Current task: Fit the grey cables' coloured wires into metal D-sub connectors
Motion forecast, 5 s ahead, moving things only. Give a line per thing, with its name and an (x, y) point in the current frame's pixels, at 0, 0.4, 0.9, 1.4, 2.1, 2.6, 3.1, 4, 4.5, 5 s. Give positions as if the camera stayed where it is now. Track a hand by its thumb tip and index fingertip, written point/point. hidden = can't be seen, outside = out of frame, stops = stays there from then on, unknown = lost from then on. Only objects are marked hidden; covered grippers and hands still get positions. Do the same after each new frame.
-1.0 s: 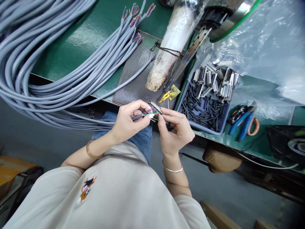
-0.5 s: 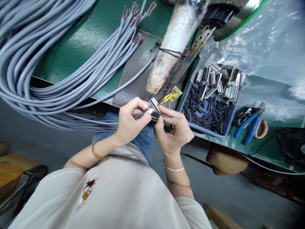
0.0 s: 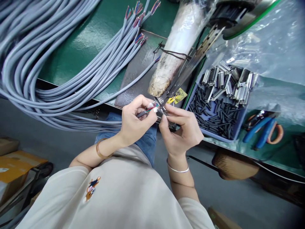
metal D-sub connector: (160, 106) (160, 107) (158, 105) (161, 104) (158, 104) (159, 104) (158, 104) (159, 107) (158, 114) (157, 110)
left hand: (155, 111)/(150, 113) (157, 112)/(150, 114) (156, 114)/(152, 114) (159, 112)/(154, 111) (158, 111)/(151, 110) (157, 112)/(151, 112) (159, 112)/(151, 111) (156, 114)/(150, 114) (145, 123)/(148, 117) (155, 117)/(146, 115)

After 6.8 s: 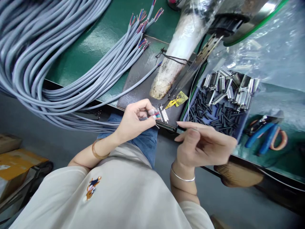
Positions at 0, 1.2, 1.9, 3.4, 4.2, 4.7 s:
metal D-sub connector: (164, 114) (157, 119) (161, 108) (161, 116) (160, 106) (160, 108)
thin solder wire: (189, 102) (182, 113) (177, 105) (180, 111) (177, 102) (180, 101)
left hand: (158, 121)/(151, 117) (155, 126)/(147, 124) (160, 115)/(151, 113) (163, 127)/(152, 122) (160, 115)/(150, 113) (161, 117)/(150, 114)
right hand: (183, 126)/(181, 129) (188, 133)/(195, 130) (166, 120)/(166, 123) (165, 125)/(166, 128) (164, 117)/(165, 119) (162, 119)/(161, 123)

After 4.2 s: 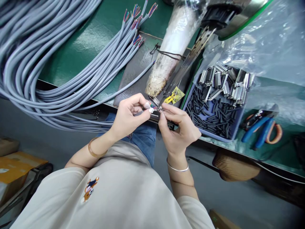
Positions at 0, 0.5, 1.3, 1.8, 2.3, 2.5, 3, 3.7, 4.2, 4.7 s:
grey cable with coloured wires: (138, 113) (138, 113) (139, 136) (137, 123) (137, 123) (137, 123) (136, 124) (135, 127) (137, 120) (138, 113)
metal D-sub connector: (156, 104) (156, 105) (170, 134) (155, 115) (156, 114) (156, 114) (154, 115) (156, 114) (154, 109) (156, 104)
thin solder wire: (173, 99) (176, 98) hidden hidden hidden hidden hidden (175, 109) (171, 106) (172, 100)
small black heat-shrink sleeve: hidden hidden (205, 112) (220, 126) (163, 124) (162, 124) (158, 125) (159, 127) hidden hidden
left hand: (156, 113)/(146, 111) (157, 115)/(146, 112) (153, 138)/(163, 137) (155, 126)/(149, 122) (157, 128)/(151, 124) (156, 127)/(150, 124) (153, 125)/(150, 124) (153, 128)/(151, 128) (151, 117)/(147, 117) (153, 111)/(146, 112)
right hand: (160, 114)/(161, 117) (158, 117)/(158, 120) (203, 110)/(207, 112) (217, 119)/(221, 121) (167, 122)/(163, 125) (164, 122)/(162, 125) (163, 123)/(161, 126) (178, 130)/(182, 129) (160, 121)/(161, 123) (163, 119)/(164, 122)

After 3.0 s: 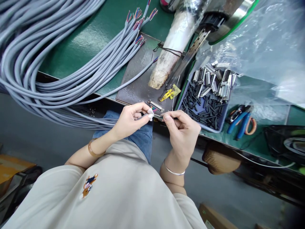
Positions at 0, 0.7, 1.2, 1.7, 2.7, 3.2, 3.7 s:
grey cable with coloured wires: (139, 116) (139, 118) (140, 112) (142, 106) (142, 103) (142, 105) (142, 102)
metal D-sub connector: (156, 107) (159, 105) (156, 102) (159, 97) stops
thin solder wire: hidden (176, 101) (172, 98) (173, 93) stops
left hand: (155, 116)/(152, 116) (156, 118)/(154, 119) (154, 109)/(149, 110) (156, 103)/(150, 104) (160, 102)/(150, 102) stops
right hand: (164, 114)/(162, 118) (179, 119)/(182, 118) (161, 113)/(163, 115) (164, 111)/(165, 113) (162, 105)/(162, 107) (158, 107)/(162, 112) (158, 104)/(161, 106)

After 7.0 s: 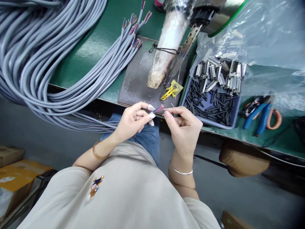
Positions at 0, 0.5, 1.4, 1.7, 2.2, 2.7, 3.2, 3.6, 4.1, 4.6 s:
grey cable with coloured wires: (143, 115) (146, 117) (139, 118) (141, 118) (142, 119) (142, 120) (144, 120) stops
thin solder wire: (173, 105) (173, 106) (172, 94) (172, 92) (172, 96) (172, 97) (173, 98) (173, 99) (172, 99) (172, 101)
left hand: (159, 115)/(152, 110) (161, 117)/(155, 113) (149, 116)/(147, 122) (149, 116)/(147, 123) (153, 119)/(150, 123) (156, 119)/(151, 123) (158, 124)/(153, 125) (160, 123)/(153, 125) (158, 125)/(152, 123) (158, 128)/(153, 124)
right hand: (165, 112)/(162, 114) (163, 113)/(162, 114) (153, 112)/(152, 114) (156, 113)/(155, 114) (154, 113)/(155, 115) (155, 113)/(157, 116) (157, 116)/(158, 117) (158, 117)/(159, 118) (156, 116)/(157, 117) (158, 117)/(155, 116)

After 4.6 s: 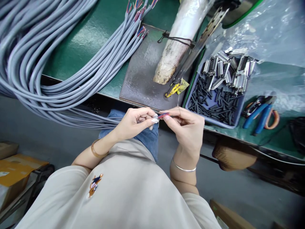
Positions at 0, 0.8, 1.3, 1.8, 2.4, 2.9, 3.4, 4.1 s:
grey cable with coloured wires: (146, 119) (146, 120) (146, 121) (145, 122) (150, 127) (147, 124) (143, 118) (144, 120)
thin solder wire: (179, 99) (178, 98) (179, 98) (179, 97) (181, 99) (180, 93) (185, 93) (185, 89)
left hand: (163, 126)/(157, 122) (161, 126)/(158, 123) (162, 127)/(158, 125) (159, 122)/(157, 123) (163, 128)/(158, 128) (160, 123)/(160, 127) (159, 118)/(151, 121) (159, 119)/(155, 122)
right hand: (163, 115)/(159, 113) (162, 116)/(159, 115) (162, 117)/(159, 116) (163, 116)/(162, 118) (162, 121)/(163, 124) (164, 118)/(162, 120) (175, 115)/(168, 121) (162, 114)/(159, 119)

